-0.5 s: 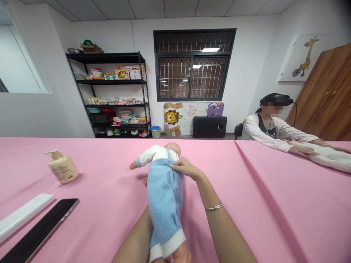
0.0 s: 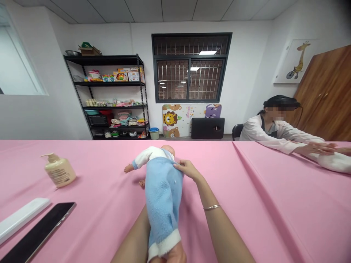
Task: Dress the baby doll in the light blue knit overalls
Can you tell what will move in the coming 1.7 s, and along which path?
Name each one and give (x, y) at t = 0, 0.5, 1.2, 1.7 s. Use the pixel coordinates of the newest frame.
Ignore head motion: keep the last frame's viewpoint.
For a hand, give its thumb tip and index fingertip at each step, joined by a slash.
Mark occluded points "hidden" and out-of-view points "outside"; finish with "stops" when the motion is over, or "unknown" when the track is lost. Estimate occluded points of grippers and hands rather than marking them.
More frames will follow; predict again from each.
baby doll in white top: (162, 178) (181, 179) (175, 181) (177, 182)
light blue knit overalls: (163, 197) (184, 203) (179, 202) (179, 203)
right hand: (174, 163)/(175, 167) (179, 156)/(186, 141) (200, 166)/(208, 168) (207, 170)/(211, 163)

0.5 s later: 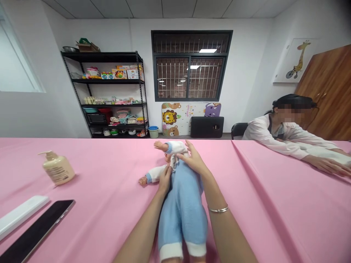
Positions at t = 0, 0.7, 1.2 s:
left hand: (172, 167)/(174, 162) (148, 172)/(148, 164) (149, 174)/(151, 164)
right hand: (178, 154)/(185, 140) (199, 164)/(206, 166) (205, 168)/(210, 162)

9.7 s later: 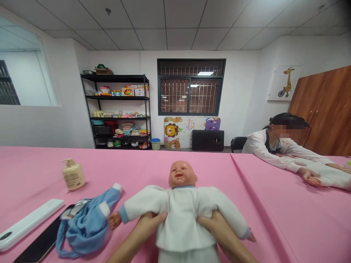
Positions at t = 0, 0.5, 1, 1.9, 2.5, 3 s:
baby doll in white top: (184, 223) (180, 203) (180, 189) (180, 184) stops
left hand: (167, 213)/(167, 202) (166, 195)/(168, 187) (168, 179)/(164, 180) (160, 185)/(163, 185) (163, 186)/(167, 186) (167, 187)/(164, 191)
right hand: (200, 213)/(195, 203) (191, 196)/(190, 195) (188, 180)/(193, 183) (196, 187)/(194, 183) (197, 187)/(193, 185) (192, 185)/(191, 183)

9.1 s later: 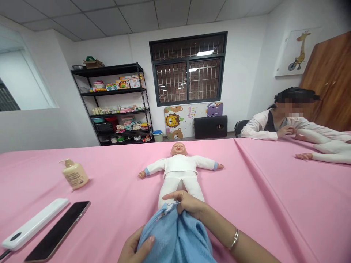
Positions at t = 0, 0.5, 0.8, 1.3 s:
light blue knit overalls: (174, 237) (172, 217) (169, 221) (182, 205)
right hand: (176, 213)/(163, 199) (178, 204)/(171, 192) (175, 210)/(171, 201) (185, 178)/(181, 176)

